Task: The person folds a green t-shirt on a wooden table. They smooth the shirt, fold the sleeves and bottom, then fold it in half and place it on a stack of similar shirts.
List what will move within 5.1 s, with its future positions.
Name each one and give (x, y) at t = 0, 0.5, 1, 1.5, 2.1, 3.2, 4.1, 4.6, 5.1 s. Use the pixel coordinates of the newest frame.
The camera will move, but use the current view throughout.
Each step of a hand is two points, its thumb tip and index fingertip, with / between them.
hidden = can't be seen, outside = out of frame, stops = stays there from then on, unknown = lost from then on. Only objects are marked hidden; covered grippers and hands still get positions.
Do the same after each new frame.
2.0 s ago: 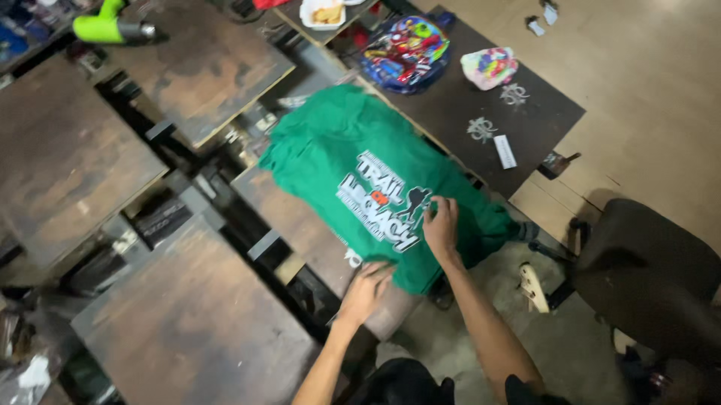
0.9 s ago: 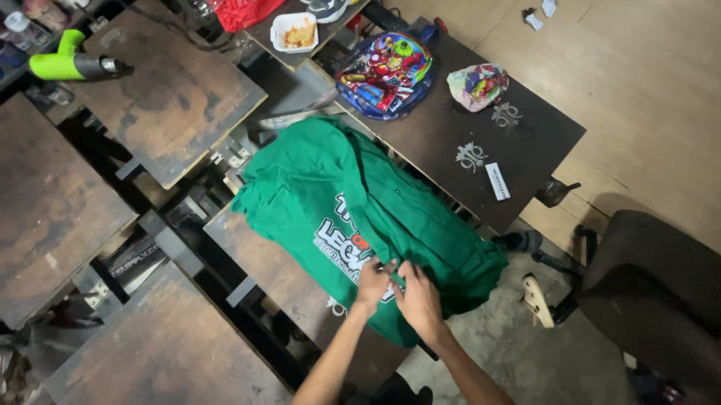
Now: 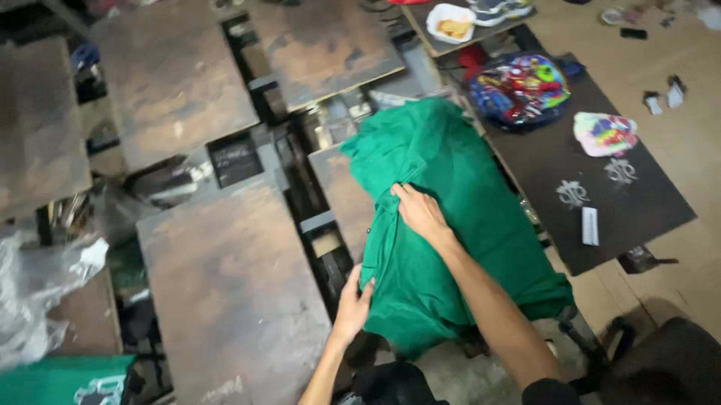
green printed t-shirt: (434, 264) (338, 269) (262, 301) (257, 309) (252, 314) (271, 304) stops
left hand: (373, 279)/(374, 267) (241, 347)/(238, 336) (186, 398)/(197, 404) outside outside outside outside outside (220, 340)/(212, 327)
right hand: (403, 202)/(394, 194) (245, 270)/(233, 260) (170, 291)/(149, 290) (155, 301)/(140, 304) (135, 306)/(127, 291) outside outside outside (260, 340)/(264, 339)

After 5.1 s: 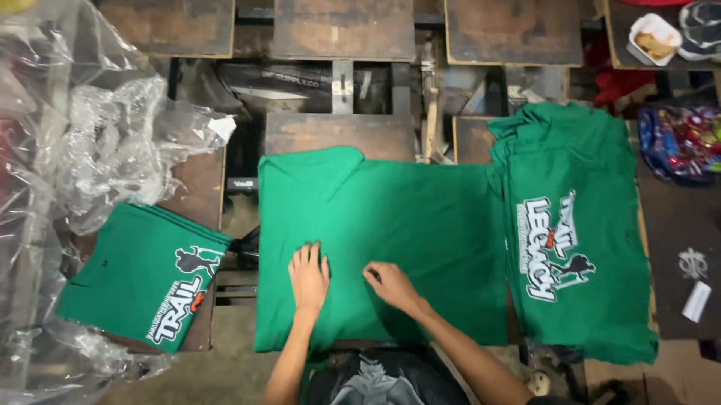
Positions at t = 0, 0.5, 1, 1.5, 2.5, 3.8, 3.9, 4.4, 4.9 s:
green printed t-shirt: (381, 250) (379, 248) (359, 233) (357, 230) (369, 239) (373, 244) (379, 240) (381, 245) (399, 235)
left hand: (324, 259)/(319, 244) (272, 172)/(276, 156) (267, 157)/(263, 154) (255, 152)/(254, 149) (253, 254)/(258, 262) (253, 227)/(249, 228) (272, 228)/(253, 217) (383, 207)/(380, 192) (486, 169)/(494, 164)
right hand: (364, 275)/(363, 275) (319, 194)/(323, 171) (300, 105)/(300, 105) (283, 114)/(285, 99) (278, 137)/(274, 118) (328, 283)/(333, 254) (352, 272)/(363, 243) (472, 196)/(474, 187) (496, 169)/(498, 165)

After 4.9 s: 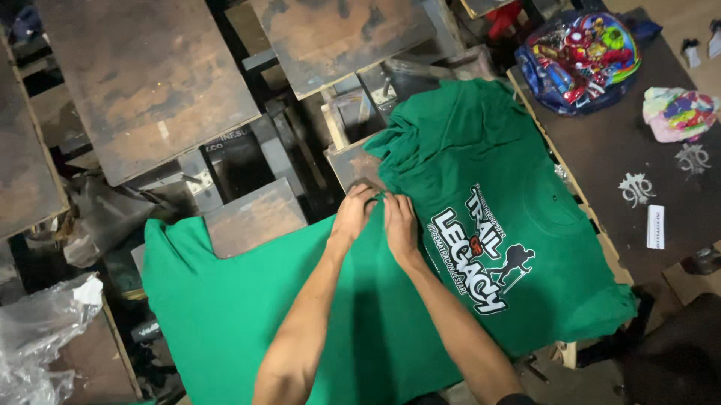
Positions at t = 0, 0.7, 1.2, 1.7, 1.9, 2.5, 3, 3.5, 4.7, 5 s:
green printed t-shirt: (315, 321) (322, 309) (324, 309) (321, 313) (323, 316) (317, 335) (306, 350) (306, 347) (306, 345) (303, 336)
left hand: (379, 201)/(384, 192) (391, 183)/(396, 185) (389, 178)/(394, 178) (380, 192)/(382, 175) (382, 193)/(385, 176) (315, 384)/(303, 359) outside outside outside outside
right hand: (385, 201)/(386, 195) (394, 193)/(394, 194) (394, 203)/(398, 195) (371, 242)/(379, 224) (365, 241)/(379, 218) (404, 349)/(415, 318) (404, 379)/(405, 347) outside/(390, 388) (443, 385)/(431, 373) (440, 363)/(430, 354)

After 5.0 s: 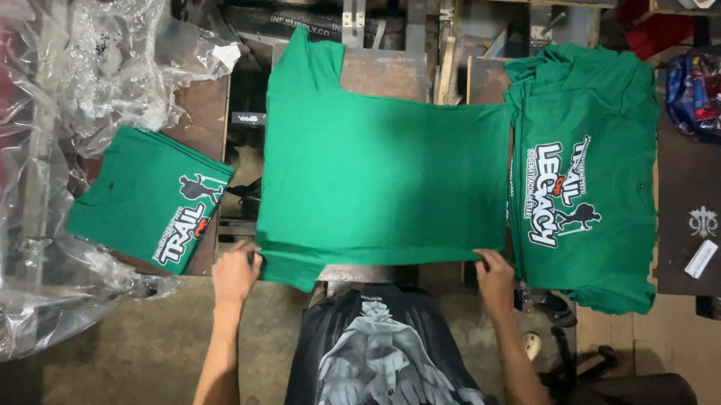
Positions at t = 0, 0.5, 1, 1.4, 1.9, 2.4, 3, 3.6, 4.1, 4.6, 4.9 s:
green printed t-shirt: (383, 180) (383, 167) (384, 165) (385, 165) (378, 164) (376, 165) (362, 166) (365, 168) (368, 166) stops
left hand: (259, 255)/(261, 253) (259, 206)/(263, 203) (266, 188)/(270, 184) (271, 208)/(253, 195) (265, 200)/(260, 198) (271, 183)/(268, 182) (249, 224)/(238, 203) (246, 224)/(236, 209) (254, 212)/(250, 199) (287, 175)/(288, 168) (287, 160)/(289, 159)
right hand: (477, 261)/(473, 249) (479, 224)/(490, 222) (475, 210)/(487, 206) (439, 232)/(439, 223) (467, 223)/(494, 211) (280, 248)/(292, 206) (308, 160)/(304, 155) (313, 241)/(309, 229) (280, 226)/(280, 198) (311, 164)/(309, 157) (300, 171)/(299, 152)

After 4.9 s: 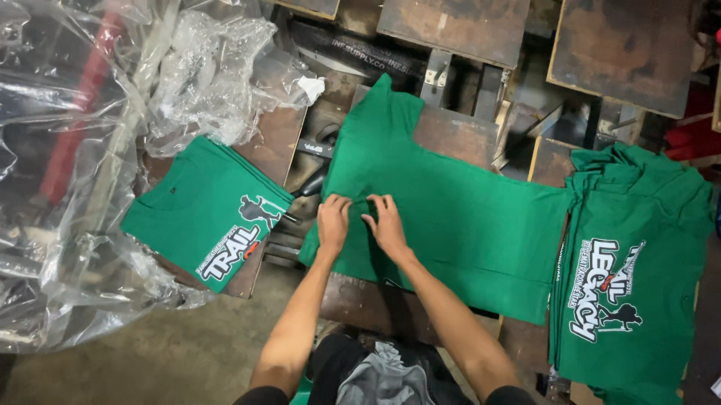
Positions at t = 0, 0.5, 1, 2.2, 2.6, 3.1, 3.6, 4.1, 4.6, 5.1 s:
left hand: (350, 202)/(352, 201) (304, 215)/(309, 223) (319, 203)/(317, 205) (311, 193)/(311, 200) (310, 188)/(311, 191) (330, 185)/(333, 177) (359, 183)/(362, 179) (333, 225)/(340, 221) (341, 230)/(344, 218) (357, 238)/(353, 211)
right hand: (362, 216)/(366, 197) (361, 217)/(367, 198) (362, 217)/(365, 202) (309, 199)/(305, 184) (315, 201)/(310, 178) (382, 207)/(381, 191) (391, 209)/(396, 201) (381, 253)/(378, 242) (378, 263)/(377, 241) (359, 259)/(381, 228)

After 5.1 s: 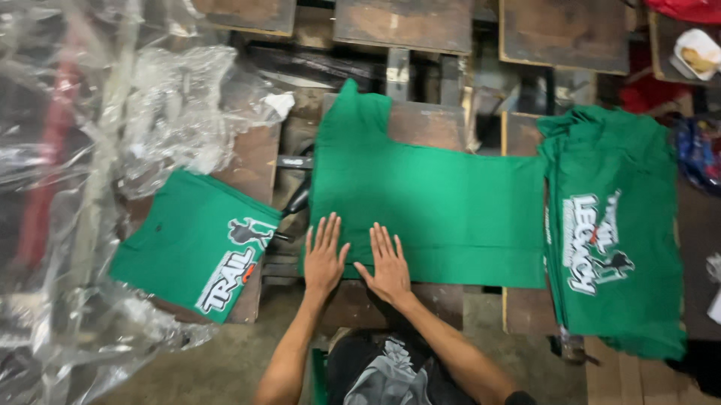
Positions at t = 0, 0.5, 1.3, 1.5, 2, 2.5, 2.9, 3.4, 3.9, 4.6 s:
green printed t-shirt: (424, 214) (430, 212) (429, 215) (427, 217) (441, 229) (434, 234) (438, 235) (426, 236) stops
left hand: (349, 244)/(340, 218) (376, 210)/(375, 196) (373, 140)/(379, 137) (364, 141)/(363, 137) (369, 173)/(368, 168) (363, 231)/(360, 226) (327, 187)/(325, 195) (294, 187)/(290, 185) (338, 181)/(330, 169) (374, 204)/(359, 187)
right hand: (355, 264)/(370, 229) (433, 231)/(432, 221) (488, 174)/(500, 159) (500, 178)/(511, 171) (521, 204)/(530, 199) (511, 234)/(524, 220) (512, 242)/(529, 224) (447, 230)/(445, 209) (385, 187)/(383, 181) (429, 113)/(429, 122)

